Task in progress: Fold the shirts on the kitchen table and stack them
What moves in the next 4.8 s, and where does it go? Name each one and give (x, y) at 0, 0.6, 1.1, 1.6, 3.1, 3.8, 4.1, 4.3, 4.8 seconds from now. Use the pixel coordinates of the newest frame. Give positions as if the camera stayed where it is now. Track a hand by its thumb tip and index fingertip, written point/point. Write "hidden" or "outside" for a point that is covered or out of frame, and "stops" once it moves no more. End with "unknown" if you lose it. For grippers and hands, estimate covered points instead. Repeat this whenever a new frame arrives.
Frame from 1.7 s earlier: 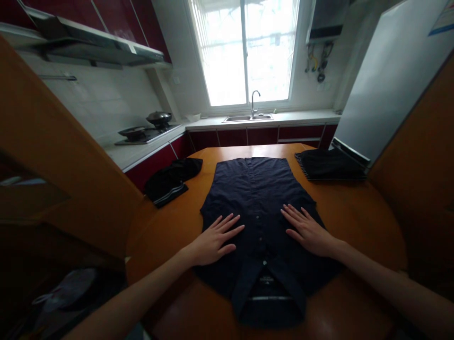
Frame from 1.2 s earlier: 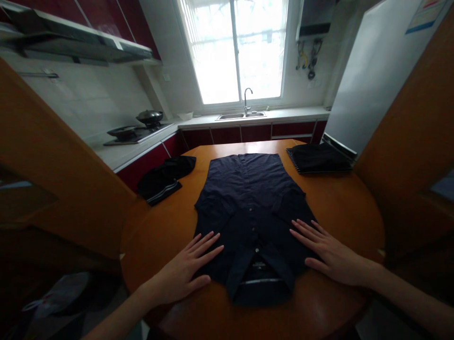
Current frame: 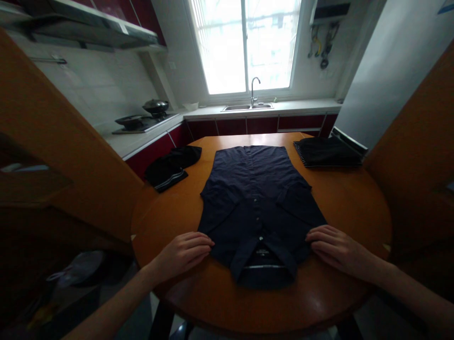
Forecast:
navy button-up shirt: (257, 203) (253, 185) (255, 186) (255, 173) (252, 173) (252, 173) (252, 179) (250, 192) (249, 202)
left hand: (206, 252)/(213, 255) (214, 203)/(213, 208) (215, 205)/(214, 212) (210, 164)/(209, 168) (247, 208)/(252, 190) (202, 203)/(219, 198) (196, 211)/(212, 205) (189, 235)/(204, 224) (229, 183)/(233, 184)
right hand: (316, 251)/(309, 254) (296, 195)/(296, 199) (293, 198)/(299, 206) (291, 155)/(293, 161) (260, 206)/(251, 190) (306, 196)/(288, 192) (310, 204)/(293, 200) (315, 226)/(296, 222) (260, 181)/(256, 184)

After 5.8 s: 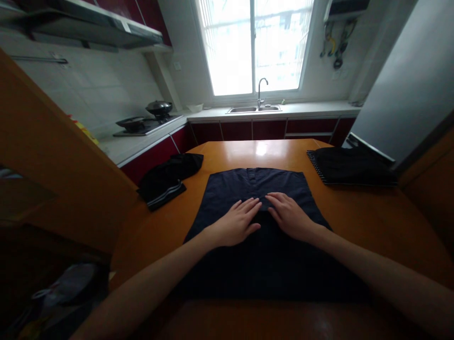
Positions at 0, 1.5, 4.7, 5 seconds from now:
left hand: (258, 225)/(262, 205) (262, 233)/(268, 217) (175, 284)/(172, 253) (246, 262)/(250, 232)
right hand: (269, 209)/(262, 200) (333, 228)/(337, 211) (373, 280)/(363, 270) (290, 246)/(280, 225)

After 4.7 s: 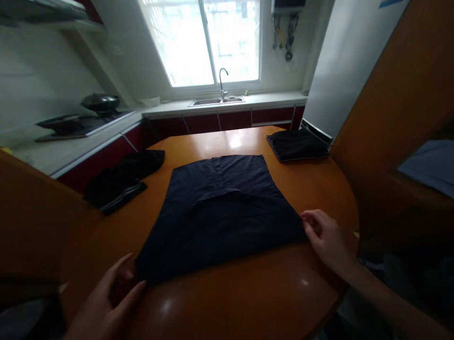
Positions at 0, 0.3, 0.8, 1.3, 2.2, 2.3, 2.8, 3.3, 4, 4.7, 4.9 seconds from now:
navy button-up shirt: (223, 215) (225, 212) (225, 212) (225, 212) (225, 212) (225, 212) (225, 212) (225, 212) (219, 226) (227, 203) (224, 202)
left hand: (141, 275)/(134, 249) (210, 236)/(211, 211) (226, 212)/(224, 195) (210, 218)/(209, 197) (170, 258)/(178, 230) (164, 272)/(174, 240) (151, 288)/(168, 267) (142, 277)/(163, 263) (111, 310)/(137, 293) unknown
right hand: (306, 223)/(301, 218) (247, 214)/(240, 201) (228, 212)/(226, 195) (245, 202)/(243, 184) (273, 225)/(263, 206) (280, 229)/(267, 209) (295, 243)/(280, 231) (303, 235)/(286, 232) (316, 229)/(305, 226) (262, 167)/(262, 170) (262, 167)/(263, 170)

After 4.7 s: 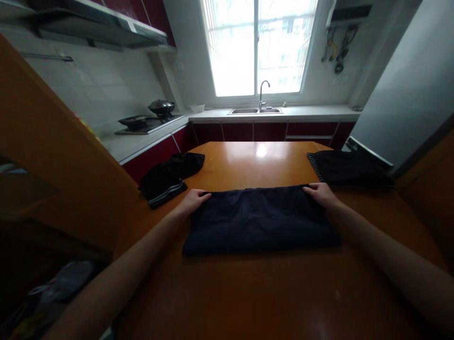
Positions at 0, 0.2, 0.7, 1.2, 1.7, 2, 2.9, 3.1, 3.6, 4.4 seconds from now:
right hand: (304, 188)/(303, 191) (304, 187)/(304, 191) (285, 187)/(283, 178) (260, 202)/(257, 190) (284, 198)/(287, 186) (293, 193)/(299, 183) (297, 228)/(296, 211) (284, 217)/(284, 201) (272, 198)/(274, 186) (271, 208)/(272, 195)

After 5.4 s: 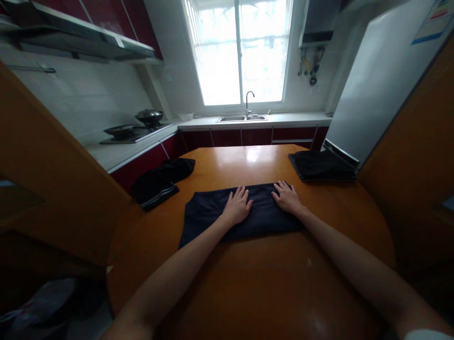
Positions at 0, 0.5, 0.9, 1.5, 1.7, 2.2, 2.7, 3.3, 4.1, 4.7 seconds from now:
left hand: (254, 202)/(251, 192) (269, 218)/(270, 205) (269, 216)/(269, 205) (233, 201)/(228, 192) (211, 201)/(206, 193) (238, 215)/(239, 201) (240, 224)/(242, 208) (240, 223)/(241, 207) unknown

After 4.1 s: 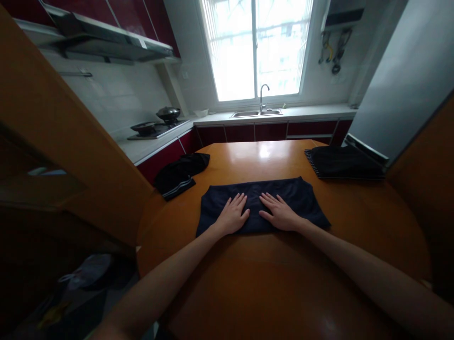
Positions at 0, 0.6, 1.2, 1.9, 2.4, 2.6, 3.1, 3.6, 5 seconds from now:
navy button-up shirt: (258, 207) (258, 207) (258, 207) (258, 207) (258, 207) (259, 206) (260, 204) (257, 204) (229, 206)
right hand: (259, 212)/(258, 197) (281, 193)/(284, 184) (268, 201)/(268, 189) (309, 180)/(310, 181) (297, 187)/(303, 184) (295, 187)/(301, 181) (298, 188)/(305, 181) (299, 183)/(300, 168) (242, 200)/(240, 190)

